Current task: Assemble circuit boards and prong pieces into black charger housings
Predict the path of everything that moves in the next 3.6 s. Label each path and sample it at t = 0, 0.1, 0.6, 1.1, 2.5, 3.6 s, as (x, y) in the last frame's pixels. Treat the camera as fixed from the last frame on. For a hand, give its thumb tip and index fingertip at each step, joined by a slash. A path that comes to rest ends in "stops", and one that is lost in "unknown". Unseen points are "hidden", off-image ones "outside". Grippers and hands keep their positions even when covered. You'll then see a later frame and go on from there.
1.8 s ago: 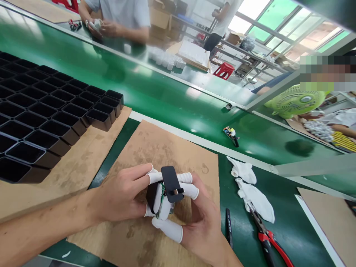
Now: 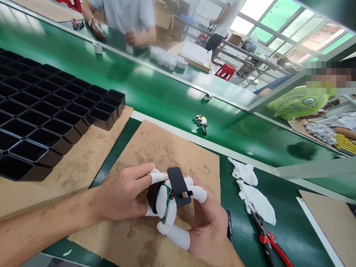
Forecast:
left hand: (148, 192)/(167, 180) (147, 192)/(168, 180) (148, 191)/(168, 179) (147, 191)/(167, 181) (153, 191)/(167, 180) (157, 192)/(168, 180)
right hand: (154, 227)/(172, 191) (153, 227)/(170, 195) (153, 226)/(170, 192) (155, 226)/(172, 189) (162, 226)/(182, 190) (155, 223)/(173, 191)

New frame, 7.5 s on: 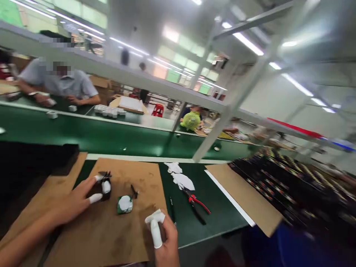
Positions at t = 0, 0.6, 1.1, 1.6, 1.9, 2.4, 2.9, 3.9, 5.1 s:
black charger housing: (106, 190) (113, 185) (110, 185) (111, 184) (115, 184) (130, 176) (113, 183) (107, 183) (109, 186)
green circuit board with black prong piece: (106, 185) (117, 181) (114, 182) (115, 179) (111, 169) (121, 165) (117, 174) (110, 177) (116, 181)
left hand: (104, 198)/(107, 184) (114, 196)/(118, 175) (116, 194)/(112, 175) (115, 192)/(107, 172) (116, 197)/(108, 172) (115, 196)/(107, 173) (115, 194)/(109, 172) (113, 187)/(111, 179) (114, 195)/(113, 173)
right hand: (151, 221)/(145, 222) (120, 193)/(116, 178) (117, 194)/(111, 181) (120, 192)/(117, 185) (124, 178)/(122, 176) (133, 173)/(130, 174) (122, 184)/(117, 176) (114, 193)/(107, 177) (118, 184)/(114, 175)

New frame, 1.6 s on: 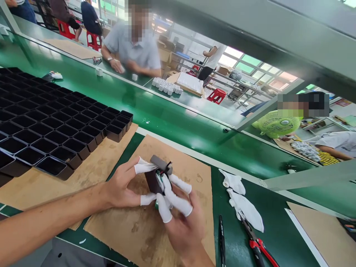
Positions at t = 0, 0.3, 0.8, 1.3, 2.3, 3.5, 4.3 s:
black charger housing: (155, 182) (159, 185) (179, 180) (156, 179) (149, 175) (150, 179) (150, 181)
green circuit board with black prong piece: (161, 178) (160, 162) (171, 161) (163, 170) (154, 169) (159, 176) (155, 174)
left hand: (156, 193)/(155, 168) (157, 203)/(157, 170) (156, 201)/(155, 169) (155, 192)/(155, 163) (154, 182)/(155, 172) (153, 192)/(158, 165) (153, 191)/(158, 171)
right hand: (162, 195)/(162, 189) (172, 183)/(168, 175) (185, 180)/(178, 176) (165, 185)/(164, 174) (154, 189)/(151, 169) (161, 183)/(160, 170) (160, 185)/(153, 180)

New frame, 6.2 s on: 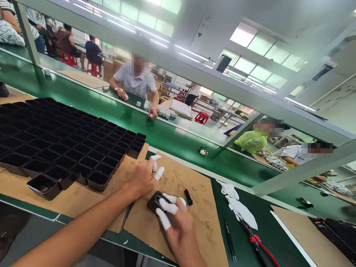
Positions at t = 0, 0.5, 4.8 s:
left hand: (159, 167)/(159, 159) (162, 169)/(160, 163) (8, 214)/(20, 201)
right hand: (162, 208)/(157, 199) (157, 220)/(151, 207) unknown

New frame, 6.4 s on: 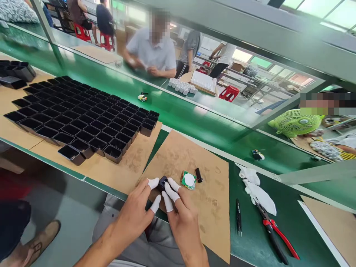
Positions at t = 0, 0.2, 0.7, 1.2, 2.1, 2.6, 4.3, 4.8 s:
black charger housing: (163, 185) (163, 185) (170, 190) (164, 185) (170, 182) (194, 189) (229, 126) (219, 119)
green circuit board with black prong piece: (165, 181) (165, 180) (173, 182) (167, 181) (170, 180) hidden hidden hidden
green circuit board with black prong piece: (258, 155) (258, 155) (258, 155) (258, 155) (258, 155) (258, 155) (258, 155) (192, 100)
right hand: (168, 196)/(162, 183) (168, 195)/(162, 186) (174, 195)/(169, 183) (169, 196)/(167, 183) (169, 195)/(170, 179) (196, 189)/(189, 180) (228, 129)/(231, 129) (199, 128)/(191, 124)

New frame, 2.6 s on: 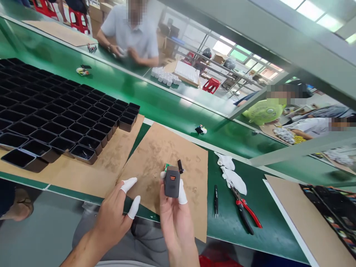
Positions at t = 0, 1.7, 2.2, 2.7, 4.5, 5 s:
black charger housing: (172, 184) (209, 116) (199, 109) stops
green circuit board with black prong piece: (201, 130) (201, 130) (174, 102) (176, 91) (218, 144) hidden
black charger housing: hidden hidden hidden hidden (145, 159) (164, 172)
right hand: (177, 182)/(170, 173) (209, 119)/(211, 119) (182, 119)/(174, 115) (171, 103)/(170, 111) (209, 191)/(218, 121) unknown

